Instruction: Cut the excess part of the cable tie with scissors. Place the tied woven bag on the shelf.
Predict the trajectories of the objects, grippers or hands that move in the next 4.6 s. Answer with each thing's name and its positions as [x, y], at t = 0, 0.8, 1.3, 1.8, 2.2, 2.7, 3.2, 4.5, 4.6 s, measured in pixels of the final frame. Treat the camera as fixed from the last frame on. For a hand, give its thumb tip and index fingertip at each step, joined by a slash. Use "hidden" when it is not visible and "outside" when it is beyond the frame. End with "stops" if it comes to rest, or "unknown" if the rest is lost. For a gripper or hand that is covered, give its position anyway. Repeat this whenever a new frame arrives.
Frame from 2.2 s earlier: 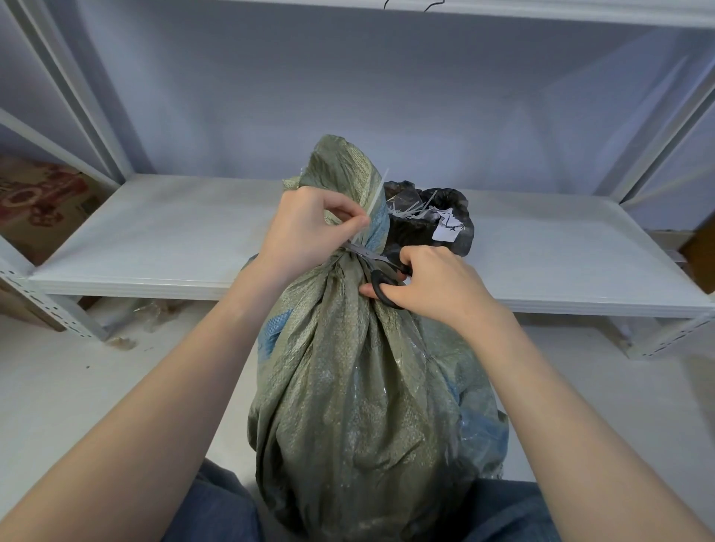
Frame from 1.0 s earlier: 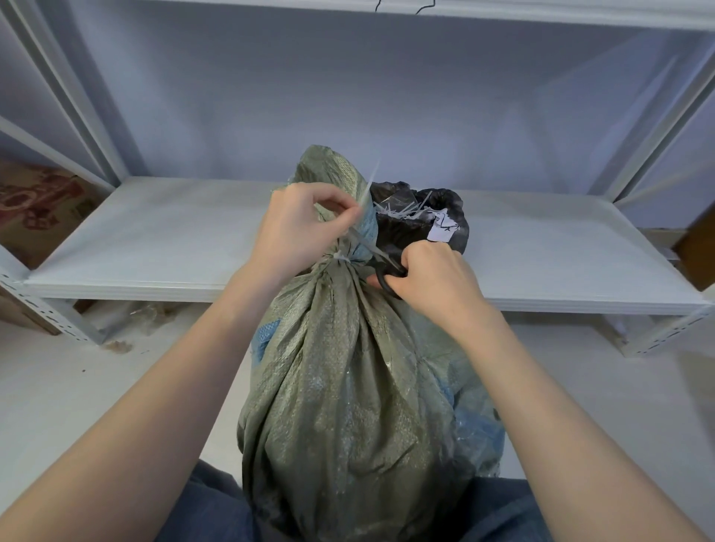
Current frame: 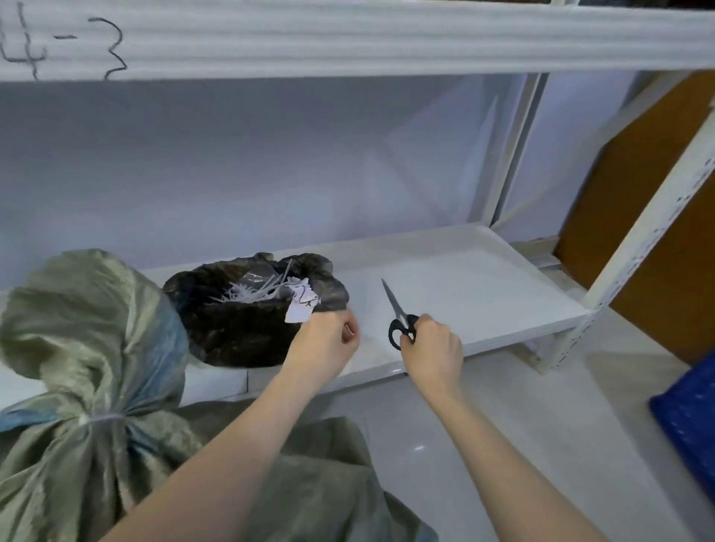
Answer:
green woven bag: [145, 469] [145, 469] [145, 469] [145, 469] [145, 469] outside outside outside outside
black-handled scissors: [400, 318] [377, 329] [377, 331] [377, 331] [377, 331] [377, 331] [377, 331] hidden hidden
left hand: [354, 335]/[356, 336] [351, 301]/[357, 298] [235, 255]/[244, 254] [192, 253]/[207, 214] [19, 391]/[34, 310] [35, 525]/[26, 436] [42, 511]/[91, 454] [56, 470]/outside outside
right hand: [411, 330]/[416, 327] [386, 300]/[386, 288] [279, 274]/[273, 246] [257, 273]/[250, 244] [108, 341]/[97, 282] outside/[117, 408] outside/[128, 423] outside unknown

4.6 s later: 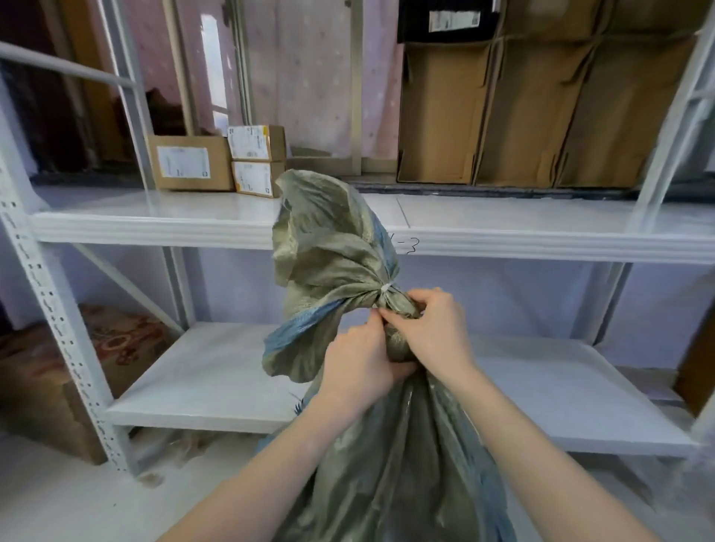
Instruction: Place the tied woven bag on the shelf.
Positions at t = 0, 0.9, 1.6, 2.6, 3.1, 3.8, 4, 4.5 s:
green woven bag: [391, 469] [403, 329] [412, 274] [416, 86] [415, 82] [418, 87] [421, 100] [419, 97]
left hand: [418, 353]/[378, 307] [442, 57]/[420, 63] outside outside outside [390, 149]/[370, 66] [378, 150]/[356, 77] [399, 179]/[391, 140]
right hand: [379, 306]/[394, 319] [465, 169]/[488, 172] outside outside [365, 120]/[384, 41] [402, 112]/[413, 54] [418, 194]/[420, 154] [421, 181]/[420, 127]

